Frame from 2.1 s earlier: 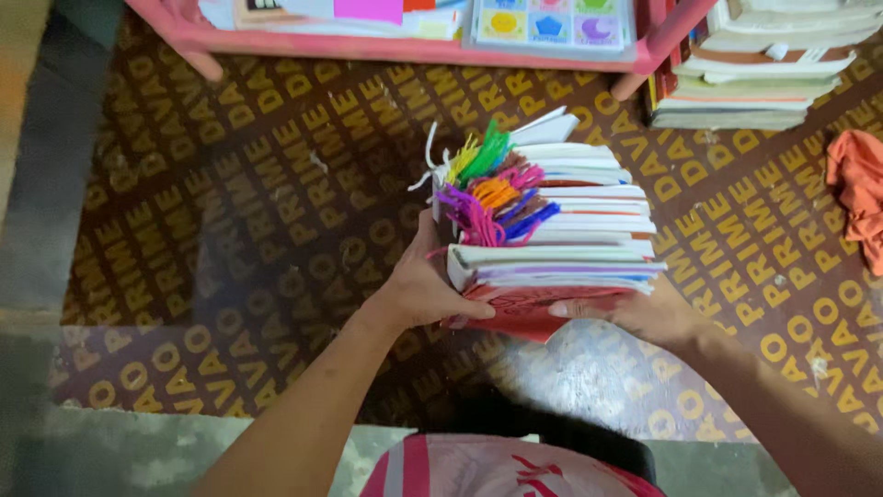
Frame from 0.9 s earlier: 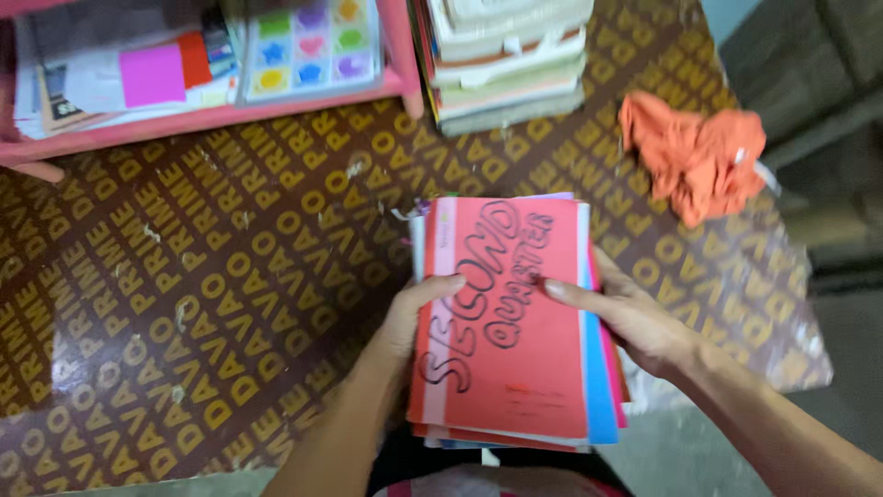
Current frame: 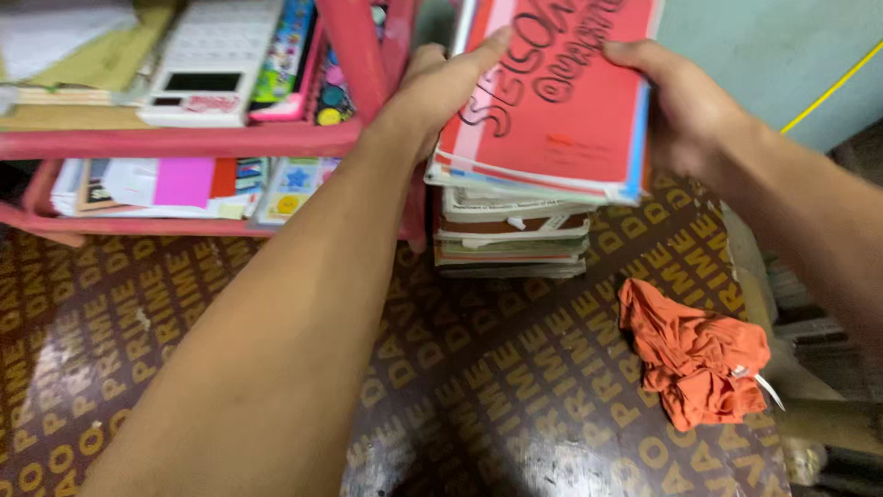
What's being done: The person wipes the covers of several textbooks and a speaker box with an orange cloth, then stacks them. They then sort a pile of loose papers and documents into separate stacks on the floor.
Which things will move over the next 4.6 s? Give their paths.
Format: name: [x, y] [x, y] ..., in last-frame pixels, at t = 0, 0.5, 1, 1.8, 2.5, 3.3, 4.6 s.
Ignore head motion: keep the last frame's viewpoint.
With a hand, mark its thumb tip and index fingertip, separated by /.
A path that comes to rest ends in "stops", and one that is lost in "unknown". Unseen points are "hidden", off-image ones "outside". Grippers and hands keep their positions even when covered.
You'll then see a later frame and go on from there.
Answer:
stack of booklets with red cover: [549, 86] [522, 86] [509, 53] [524, 64] [524, 64] hidden hidden
pile of loose papers: [145, 191] [145, 191] [145, 191] [145, 191] [145, 191] [145, 191] [182, 185]
left hand: [505, 53]/[479, 72] [508, 133]/[449, 166] [511, 129]/[499, 92] [305, 386]/[351, 379] outside outside/[43, 219] [156, 189]/[100, 169]
right hand: [610, 63]/[578, 77] [587, 120]/[628, 135] [552, 98]/[517, 105] [388, 404]/[384, 405] outside [44, 217]/[91, 224] [170, 267]/[191, 282]

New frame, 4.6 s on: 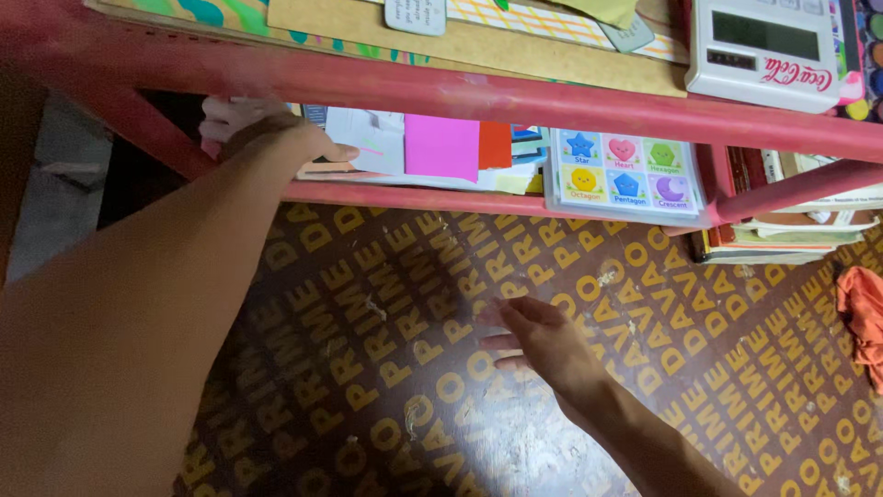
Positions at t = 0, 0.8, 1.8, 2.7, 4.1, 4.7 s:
pile of loose papers: [366, 145] [397, 151] [399, 150] [394, 147] [358, 355] outside
bunch of pink, red and white small papers: [439, 146] [439, 146] [439, 146] [458, 154] outside outside
laminated Philippines charts: [320, 145] [320, 145] [320, 145] [336, 145] [260, 400] outside
left hand: [356, 157]/[239, 108] [355, 149]/[244, 117] [358, 146]/[252, 132] [319, 106]/[275, 133] [246, 474]/[282, 443] outside
right hand: [501, 304]/[486, 311] [504, 336]/[489, 323] [515, 364]/[507, 369] [547, 410]/[540, 422] [662, 397]/[542, 345] outside/[416, 491]

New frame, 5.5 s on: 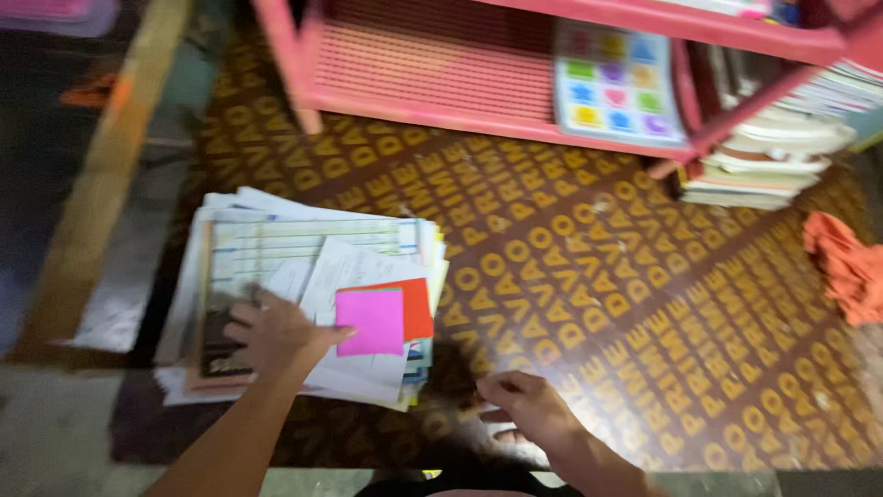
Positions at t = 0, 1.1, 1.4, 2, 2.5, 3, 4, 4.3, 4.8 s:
bunch of pink, red and white small papers: [367, 320] [492, 321] [595, 243] [595, 181] stops
laminated Philippines charts: [276, 269] [329, 292] [329, 292] [329, 292] [336, 290] [330, 311] [647, 362] [686, 367] [648, 351]
left hand: [351, 330]/[249, 296] [469, 328]/[446, 296] [459, 310]/[425, 300] [343, 286]/[244, 271] [288, 314]/[218, 314] [253, 324]/[249, 322] [540, 355]/[531, 336] [559, 388]/[558, 379] [390, 401]/[360, 376]
right hand: [485, 384]/[481, 390] [513, 324]/[510, 312] [602, 256]/[601, 257] [516, 263]/[517, 252] [426, 303]/[440, 278] [422, 312]/[441, 300] [690, 334]/[691, 335] [732, 335]/[719, 335] [704, 304]/[701, 310]

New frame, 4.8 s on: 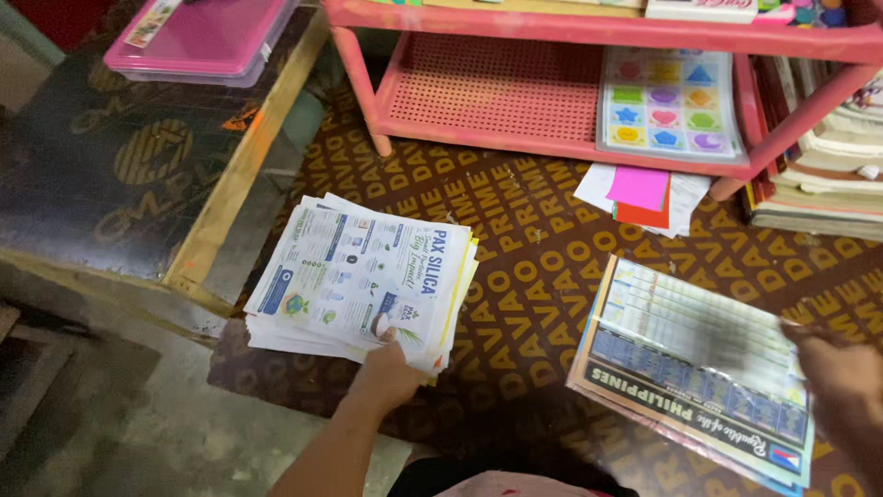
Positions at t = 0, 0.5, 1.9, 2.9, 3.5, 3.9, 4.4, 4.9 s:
laminated Philippines charts: [697, 370] [562, 268] stops
Pax Silica flyer: [366, 280] [309, 213] [334, 185] [720, 365] [669, 314] stops
sheet with technical grid drawings: hidden hidden [315, 251] [315, 251] [369, 272] [357, 260] [353, 261] [369, 277]
left hand: [422, 372]/[403, 348] [389, 296]/[366, 251] [442, 291]/[445, 264] [454, 352]/[433, 304] [429, 338]/[395, 295] [404, 313]/[400, 314] [387, 329]/[380, 334] [415, 339]/[402, 347]
right hand: [786, 336]/[787, 346] [528, 355]/[536, 357] [452, 267]/[448, 285] [810, 435]/[810, 439] [709, 403]/[737, 400] [561, 352]/[562, 348] [472, 319]/[477, 334] [425, 321]/[416, 339]

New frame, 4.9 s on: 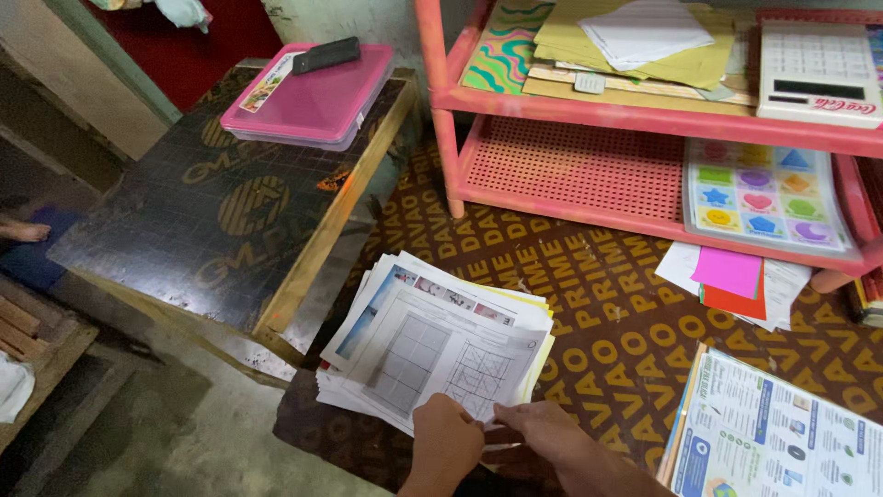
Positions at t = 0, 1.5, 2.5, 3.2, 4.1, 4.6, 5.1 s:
sheet with technical grid drawings: [444, 359] [543, 341] [813, 479] [798, 465] stops
blank white sheet: hidden [413, 335] [459, 334] [448, 332] [444, 327] [446, 351] [442, 346]
left hand: [480, 423]/[466, 431] [618, 434]/[619, 386] [491, 437]/[466, 383] [508, 421]/[474, 356] [497, 408]/[477, 361] [480, 428]/[482, 418] [492, 393]/[491, 387]
right hand: [496, 407]/[482, 424] [624, 382]/[589, 385] outside outside [645, 496]/outside [638, 485]/outside [641, 481]/[641, 493]

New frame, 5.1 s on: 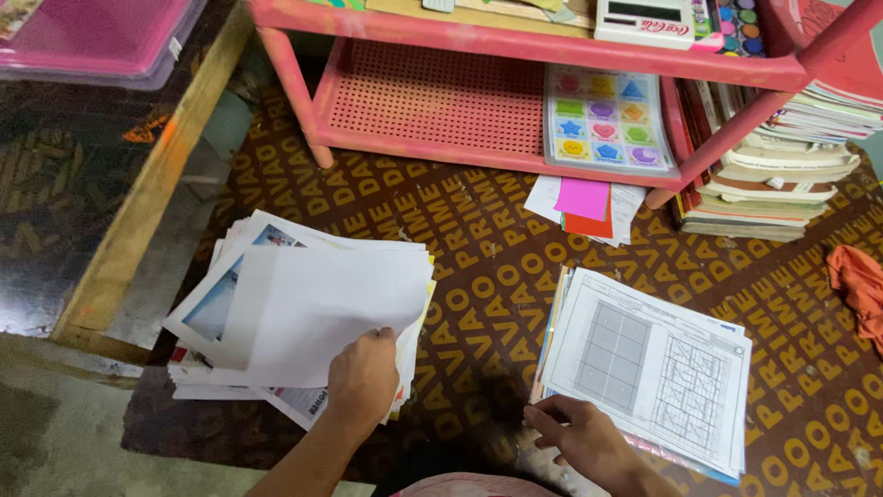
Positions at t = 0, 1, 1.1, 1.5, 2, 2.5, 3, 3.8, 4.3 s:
blank white sheet: [324, 315] [613, 354] [657, 368] [675, 364] [658, 365] stops
brochure sheet with blue and red panels: [221, 301] [221, 301] [221, 301] [221, 301] [300, 313] [288, 315] [285, 307] [287, 318] [272, 316]
left hand: [385, 354]/[385, 348] [467, 392]/[462, 364] [451, 387]/[440, 353] [410, 389]/[368, 339] [402, 401]/[361, 337] [391, 412]/[359, 340] [388, 407]/[361, 334] [376, 380]/[354, 346] [349, 375]/[338, 341]
right hand: [528, 408]/[530, 417] [693, 373]/[692, 375] [726, 389]/[740, 395] [743, 393]/[785, 418] [598, 396]/[631, 381] [531, 416]/[542, 411] [523, 416]/[531, 416] [518, 423]/[523, 427] [521, 433]/[523, 441]

